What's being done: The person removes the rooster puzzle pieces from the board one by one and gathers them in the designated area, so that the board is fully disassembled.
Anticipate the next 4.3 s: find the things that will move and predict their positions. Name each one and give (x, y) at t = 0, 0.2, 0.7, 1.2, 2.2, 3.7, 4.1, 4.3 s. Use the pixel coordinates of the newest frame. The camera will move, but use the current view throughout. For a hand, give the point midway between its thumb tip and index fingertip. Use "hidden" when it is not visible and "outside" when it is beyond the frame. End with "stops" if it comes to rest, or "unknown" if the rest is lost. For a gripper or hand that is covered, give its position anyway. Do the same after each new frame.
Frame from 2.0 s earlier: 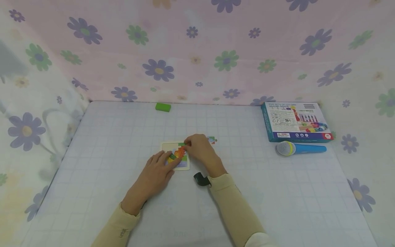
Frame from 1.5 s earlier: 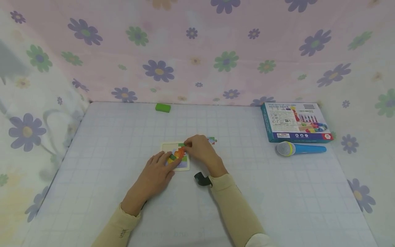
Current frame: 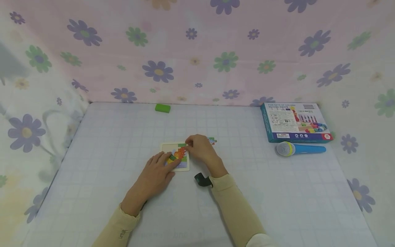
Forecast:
green and orange corner puzzle piece: (182, 147) (182, 147) (182, 147) (182, 147) (182, 147) (185, 147) (195, 145) (198, 145)
right hand: (189, 146) (188, 147) (189, 146) (189, 145) (187, 147) (191, 147) (200, 145) (204, 145)

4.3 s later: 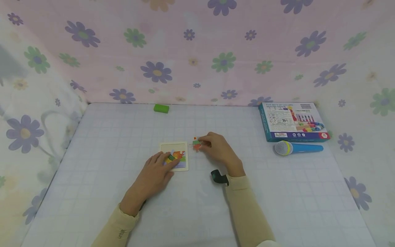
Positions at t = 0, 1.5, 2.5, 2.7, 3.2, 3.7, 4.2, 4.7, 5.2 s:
green and orange corner puzzle piece: (197, 145) (220, 141) stops
left hand: (179, 167) (179, 168) (178, 167) (177, 167) (176, 167) (171, 166) stops
right hand: (202, 145) (226, 141) (227, 140) (225, 138) (200, 142) (171, 154) stops

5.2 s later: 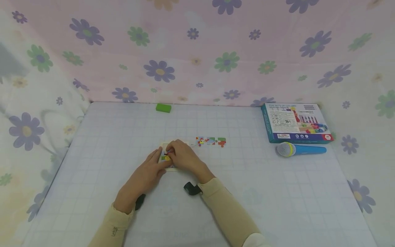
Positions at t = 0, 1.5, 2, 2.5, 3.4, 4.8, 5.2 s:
white, yellow and green puzzle piece: (165, 156) (166, 155) (166, 155) (167, 155) (191, 152) (200, 150) (200, 151)
right hand: (171, 154) (170, 155) (171, 153) (172, 153) (197, 149) (207, 150) (208, 152)

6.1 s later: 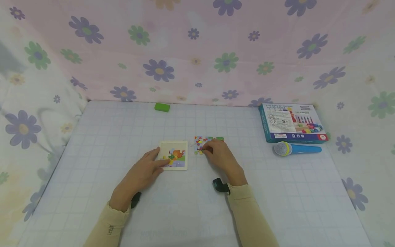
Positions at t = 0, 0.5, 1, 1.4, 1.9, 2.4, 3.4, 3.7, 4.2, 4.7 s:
right hand: (207, 152) (206, 150) (191, 150) (176, 151) stops

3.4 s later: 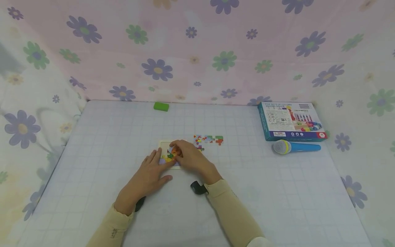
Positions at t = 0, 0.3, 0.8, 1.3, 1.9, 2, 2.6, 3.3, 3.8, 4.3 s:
dark green and orange center puzzle piece: (172, 153) (172, 153) (172, 153) (172, 152) (177, 152) (179, 151) (194, 149) (208, 149) stops
right hand: (176, 153) (176, 152) (175, 152) (175, 152) (181, 151) (183, 150) (198, 146) (211, 147) (214, 148) (214, 149)

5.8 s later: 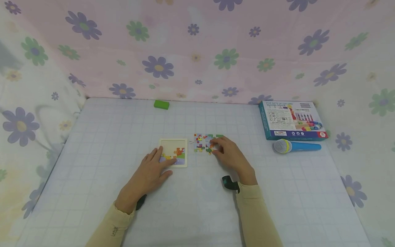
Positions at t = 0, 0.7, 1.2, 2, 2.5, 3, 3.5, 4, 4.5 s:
right hand: (215, 148) (211, 146) (189, 150) (185, 153) stops

